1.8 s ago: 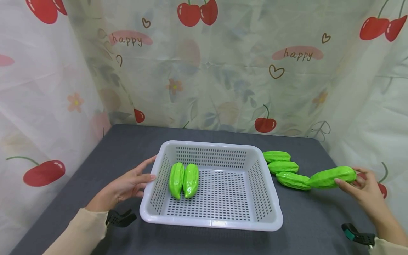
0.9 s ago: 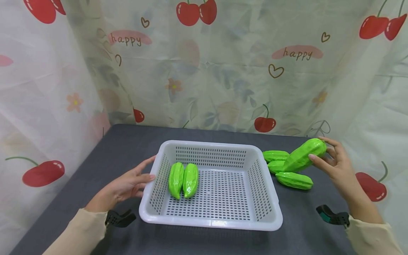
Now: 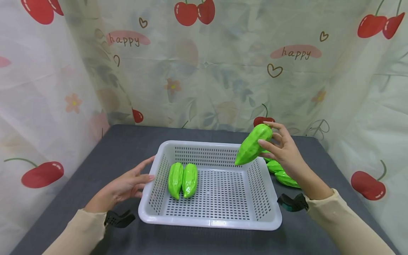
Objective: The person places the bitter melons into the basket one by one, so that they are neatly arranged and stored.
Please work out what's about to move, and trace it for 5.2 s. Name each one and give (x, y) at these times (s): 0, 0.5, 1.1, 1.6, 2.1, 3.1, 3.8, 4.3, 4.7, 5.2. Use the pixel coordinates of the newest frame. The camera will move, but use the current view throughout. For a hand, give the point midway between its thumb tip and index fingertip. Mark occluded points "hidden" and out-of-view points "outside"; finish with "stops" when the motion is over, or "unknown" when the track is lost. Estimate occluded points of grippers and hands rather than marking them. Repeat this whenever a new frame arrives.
green bitter melon: (253, 145) (226, 154) (210, 166) (207, 180) stops
right hand: (260, 132) (230, 138) (211, 150) (205, 164) stops

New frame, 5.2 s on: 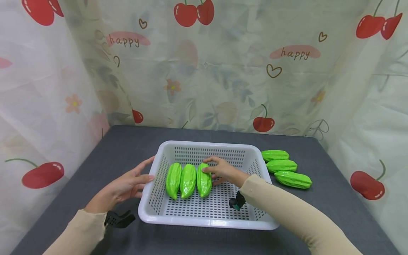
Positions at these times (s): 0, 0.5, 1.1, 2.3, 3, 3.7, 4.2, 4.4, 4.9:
right hand: (203, 164) (207, 159) (235, 131) (311, 141) (304, 162) (297, 172) (294, 177) stops

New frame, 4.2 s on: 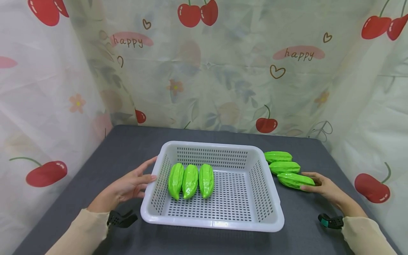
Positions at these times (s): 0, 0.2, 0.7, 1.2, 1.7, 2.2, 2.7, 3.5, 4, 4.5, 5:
green bitter melon: (296, 181) (296, 181) (296, 181) (298, 178) (298, 167) (295, 146) (269, 135) (233, 149) (227, 163) (223, 176) (220, 180)
right hand: (297, 178) (297, 180) (298, 179) (301, 171) (304, 159) (304, 138) (275, 123) (235, 134) (226, 147) (220, 159) (218, 163)

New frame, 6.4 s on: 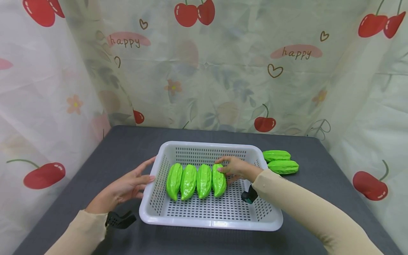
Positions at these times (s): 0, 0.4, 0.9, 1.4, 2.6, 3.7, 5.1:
right hand: (216, 164) (216, 165) (216, 165) (216, 164) (255, 124) (297, 146) (285, 162)

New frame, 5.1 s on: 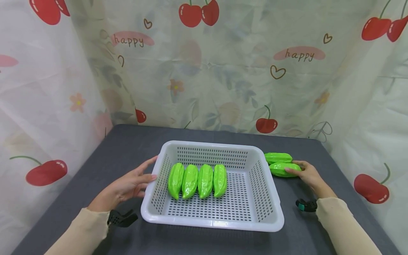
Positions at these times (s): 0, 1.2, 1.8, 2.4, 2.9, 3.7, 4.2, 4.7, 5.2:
green bitter melon: (285, 169) (289, 168) (290, 163) (290, 156) (292, 150) (286, 145) (264, 156) (248, 162) (239, 168)
right hand: (286, 163) (293, 159) (292, 153) (293, 145) (297, 141) (292, 138) (269, 148) (250, 153) (239, 158)

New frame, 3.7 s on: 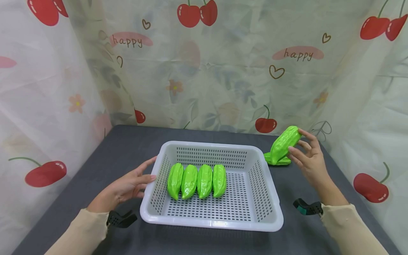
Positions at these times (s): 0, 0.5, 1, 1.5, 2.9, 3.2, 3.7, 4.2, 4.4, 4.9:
green bitter melon: (285, 145) (263, 156) (247, 162) (238, 168) (232, 175) (233, 176) (233, 176) (233, 179) stops
right hand: (291, 138) (268, 148) (250, 153) (238, 158) (229, 170) (229, 171) (230, 172) (231, 174) stops

